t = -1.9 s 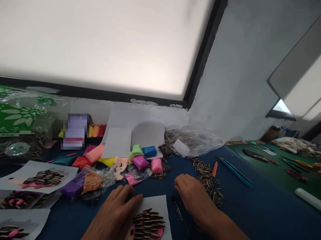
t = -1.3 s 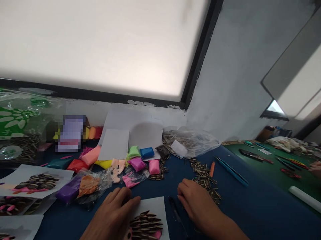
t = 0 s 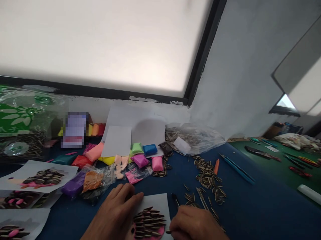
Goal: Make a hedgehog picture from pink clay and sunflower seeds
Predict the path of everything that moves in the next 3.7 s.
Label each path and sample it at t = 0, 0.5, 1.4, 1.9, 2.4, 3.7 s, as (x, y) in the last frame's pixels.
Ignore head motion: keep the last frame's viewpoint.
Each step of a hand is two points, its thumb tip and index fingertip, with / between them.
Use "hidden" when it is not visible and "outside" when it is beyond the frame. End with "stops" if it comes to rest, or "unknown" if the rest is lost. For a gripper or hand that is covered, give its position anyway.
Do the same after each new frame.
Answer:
right hand: (174, 227)/(170, 233) (172, 223)/(169, 232) (157, 235)/(170, 236) (173, 223)/(170, 233) unknown

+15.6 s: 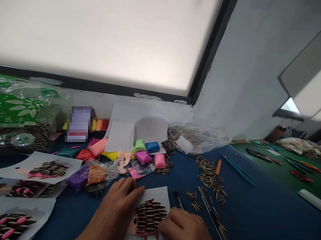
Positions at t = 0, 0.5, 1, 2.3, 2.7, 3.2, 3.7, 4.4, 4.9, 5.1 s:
left hand: (133, 197)/(146, 191) (134, 197)/(146, 191) (134, 196)/(146, 191) (150, 231)/(156, 193) (145, 216)/(152, 196) (146, 220)/(153, 198) (142, 210)/(151, 188) (134, 201)/(147, 182) (135, 200)/(145, 180) (132, 199)/(140, 175)

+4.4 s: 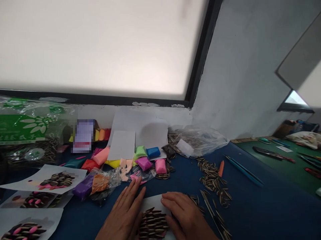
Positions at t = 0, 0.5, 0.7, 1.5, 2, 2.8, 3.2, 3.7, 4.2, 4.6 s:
clear plastic bag of pink clay: (142, 176) (142, 176) (142, 176) (142, 176) (143, 179) (155, 201) (158, 206) (160, 211) (162, 211) (161, 214)
left hand: (137, 208)/(148, 188) (138, 207)/(147, 186) (135, 205)/(141, 181) (129, 201)/(141, 181) (135, 183)/(142, 188) (152, 185)/(151, 188) (160, 201)/(153, 200) (165, 204)/(158, 207) (165, 209)/(156, 204) (166, 205)/(153, 208)
right hand: (169, 213)/(159, 202) (173, 209)/(161, 197) (181, 205)/(164, 188) (188, 191)/(174, 186) (188, 190)/(175, 187) (171, 200)/(166, 207) (172, 202)/(170, 215) (172, 204)/(170, 218) (172, 205)/(170, 213) (170, 218)/(167, 222)

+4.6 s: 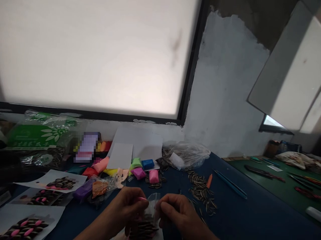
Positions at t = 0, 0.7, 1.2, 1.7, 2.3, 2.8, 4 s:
clear plastic bag of pink clay: (150, 207) (149, 208) (150, 208) (150, 210) (153, 205) (154, 206) (155, 198)
left hand: (155, 199)/(144, 208) (159, 208)/(148, 213) (161, 205)/(149, 222) (161, 216)/(150, 218) (155, 197)/(150, 202) (155, 198)/(154, 203) (153, 190)/(152, 191)
right hand: (157, 202)/(155, 214) (154, 212)/(157, 219) (155, 210)/(155, 217) (153, 217)/(155, 218) (156, 208)/(159, 207) (159, 209)/(163, 212) (164, 191)/(164, 206)

